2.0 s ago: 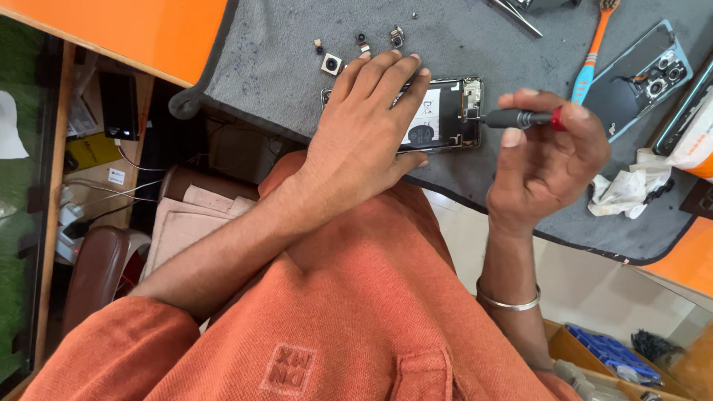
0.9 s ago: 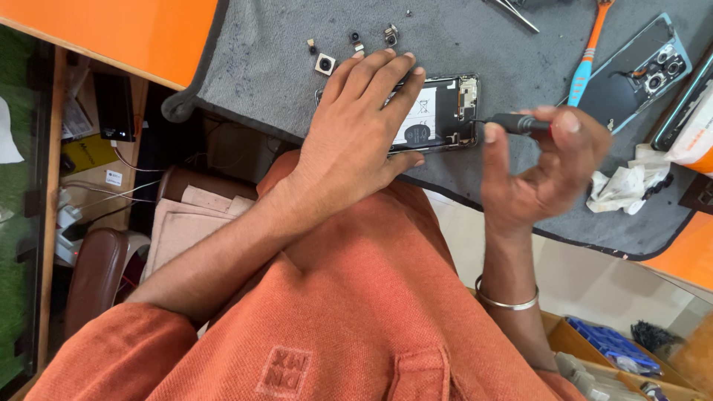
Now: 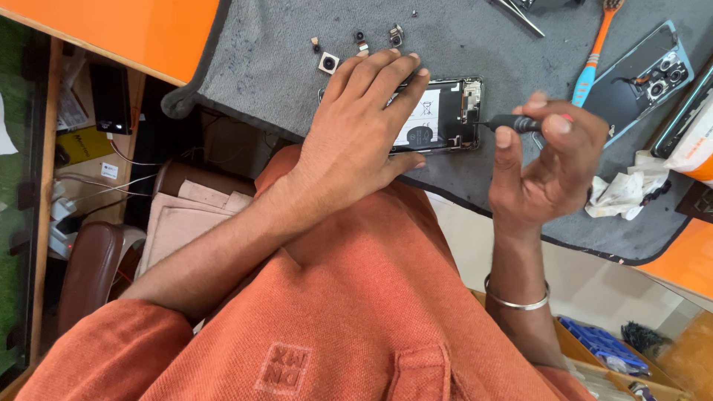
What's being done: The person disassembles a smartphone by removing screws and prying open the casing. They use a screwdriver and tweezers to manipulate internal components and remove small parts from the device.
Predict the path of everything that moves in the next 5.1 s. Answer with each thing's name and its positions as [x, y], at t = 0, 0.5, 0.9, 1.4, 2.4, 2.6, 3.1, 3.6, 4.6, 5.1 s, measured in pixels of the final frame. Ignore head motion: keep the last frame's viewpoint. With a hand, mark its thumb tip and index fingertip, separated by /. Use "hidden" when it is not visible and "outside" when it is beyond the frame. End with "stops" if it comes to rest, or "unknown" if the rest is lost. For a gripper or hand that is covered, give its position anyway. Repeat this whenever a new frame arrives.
opened smartphone with exposed battery: [401, 117] [401, 116] [401, 117] [400, 114] [403, 116] [403, 116] [402, 115] [406, 113] [417, 113] [410, 113]
grey precision screwdriver with red cap: [516, 123] [517, 124] [519, 122] [516, 130] [523, 125] [516, 130] [518, 124] [528, 122] [562, 134] [530, 149]
right hand: [498, 137]/[560, 117] [519, 132]/[575, 114] [536, 141]/[584, 115] [538, 146]/[569, 124] [549, 135]/[563, 123] [547, 134]/[565, 123] [521, 133]/[577, 113] [506, 133]/[579, 111] [536, 135]/[630, 136] [505, 152]/[588, 143]

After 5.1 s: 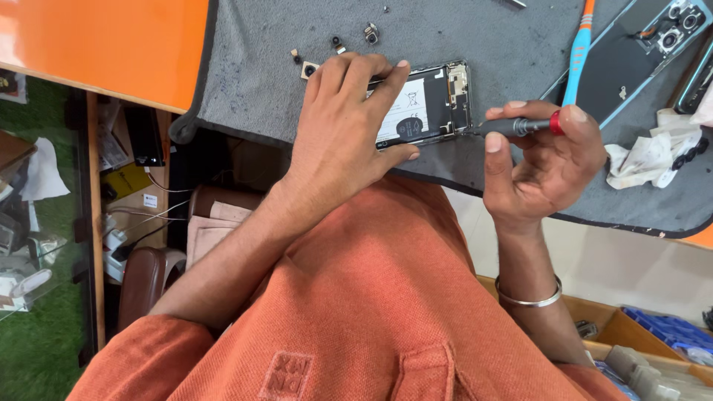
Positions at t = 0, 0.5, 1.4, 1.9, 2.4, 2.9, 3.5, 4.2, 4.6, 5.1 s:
grey precision screwdriver with red cap: [514, 127] [502, 140] [499, 136] [499, 136] [498, 138] [497, 140] [498, 133] [492, 132] [503, 132] [502, 138]
right hand: [492, 134]/[571, 113] [476, 142]/[547, 144] [495, 148]/[553, 129] [483, 148]/[542, 130] [482, 150]/[541, 133] [484, 147]/[534, 137] [516, 153]/[540, 133] [503, 148]/[525, 125] [501, 144]/[548, 122] [496, 149]/[560, 127]

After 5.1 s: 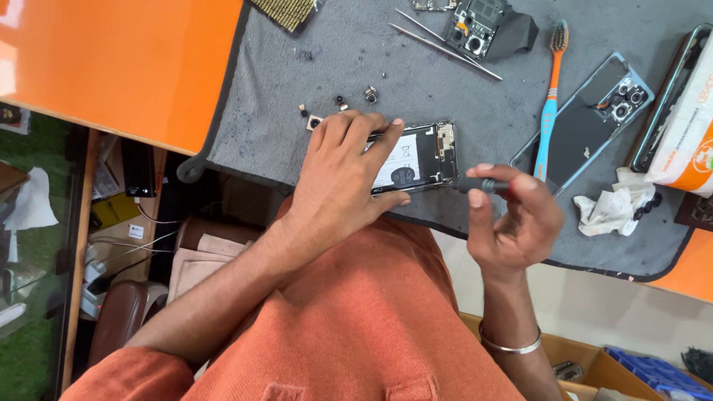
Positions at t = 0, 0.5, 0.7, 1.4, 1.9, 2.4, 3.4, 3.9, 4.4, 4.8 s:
opened smartphone with exposed battery: [388, 159] [386, 165] [389, 166] [387, 163] [387, 158] [397, 170] [450, 204] [395, 166] [387, 161] [385, 162]
grey precision screwdriver with red cap: [481, 185] [499, 131] [495, 132] [494, 125] [528, 131] [544, 160] [554, 158] [546, 181] [501, 163] [489, 170]
left hand: [403, 202]/[398, 125] [400, 207]/[403, 129] [403, 204]/[403, 126] [406, 202]/[402, 125] [405, 200]/[394, 121] [409, 209]/[403, 131] [453, 274]/[472, 151] [413, 203]/[409, 131] [406, 200]/[397, 129] [405, 199]/[396, 128]
right hand: [476, 193]/[530, 179] [488, 131]/[527, 85] [487, 129]/[522, 98] [488, 128]/[521, 90] [513, 148]/[587, 110] [526, 167]/[619, 157] [530, 167]/[618, 156] [534, 187]/[637, 193] [487, 171]/[554, 156] [475, 172]/[531, 168]

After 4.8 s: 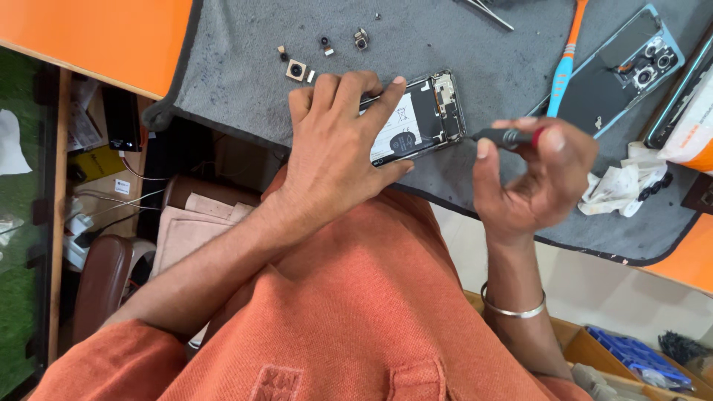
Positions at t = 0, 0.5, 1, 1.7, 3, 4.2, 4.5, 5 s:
opened smartphone with exposed battery: [385, 125] [386, 124] [376, 146] [379, 140] [377, 132] stops
grey precision screwdriver with red cap: [504, 137] [502, 153] [483, 171] [492, 159] [492, 148] [495, 152] [496, 148] [502, 146]
left hand: [404, 168]/[400, 84] [404, 172]/[401, 85] [395, 186]/[391, 100] [398, 182]/[395, 96] [399, 175]/[394, 91] stops
right hand: [487, 140]/[556, 136] [479, 164]/[548, 164] [483, 175]/[536, 173] [494, 169]/[546, 165] [488, 155]/[542, 145] [485, 161]/[545, 152] [483, 153]/[548, 146] [485, 154]/[556, 147]

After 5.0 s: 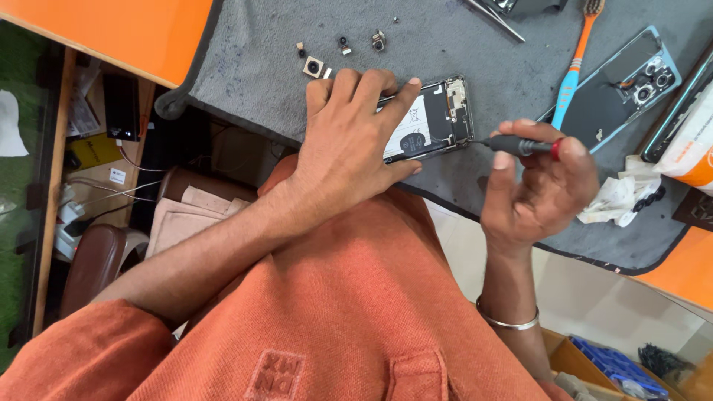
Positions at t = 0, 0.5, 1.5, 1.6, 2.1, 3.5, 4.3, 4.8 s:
opened smartphone with exposed battery: [396, 124] [396, 125] [444, 122] [457, 115] [499, 153] [478, 143] [541, 142] [564, 147]
grey precision screwdriver with red cap: [517, 145] [523, 143] [508, 97] stops
left hand: [412, 170]/[415, 84] [413, 171]/[416, 87] [468, 172]/[452, 65] [480, 170]/[466, 60] [481, 120]/[461, 55] [438, 63]/[491, 57] [416, 79]/[479, 65] [437, 134]/[455, 107]
right hand: [498, 153]/[572, 147] [502, 148]/[583, 144] [543, 169]/[500, 121] [539, 167]/[475, 119] [584, 162]/[499, 104] [446, 180]/[501, 99] [540, 190]/[548, 125] [578, 200]/[562, 132]

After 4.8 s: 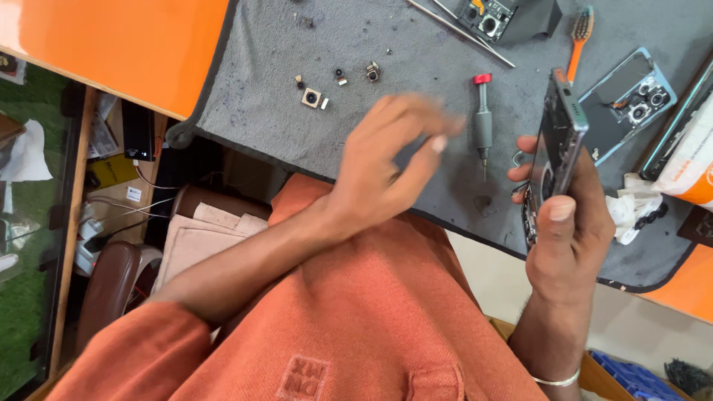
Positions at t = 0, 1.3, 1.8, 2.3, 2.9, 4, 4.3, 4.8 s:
opened smartphone with exposed battery: [551, 156] [554, 186] [479, 136] [511, 178] [521, 197] [395, 181] [337, 162] [341, 162]
left hand: [431, 147]/[447, 122] [432, 89]/[463, 81] [444, 42]/[504, 30] [489, 105]/[510, 68] [474, 99]/[470, 87] [350, 101]/[433, 105] [288, 85]/[371, 77] [296, 83]/[378, 82]
right hand: [563, 206]/[551, 141] [640, 188]/[526, 144] [461, 172]/[520, 119] [580, 163]/[487, 143] [599, 174]/[492, 149] [502, 172]/[447, 179] [468, 144]/[471, 134] [486, 109]/[491, 100]

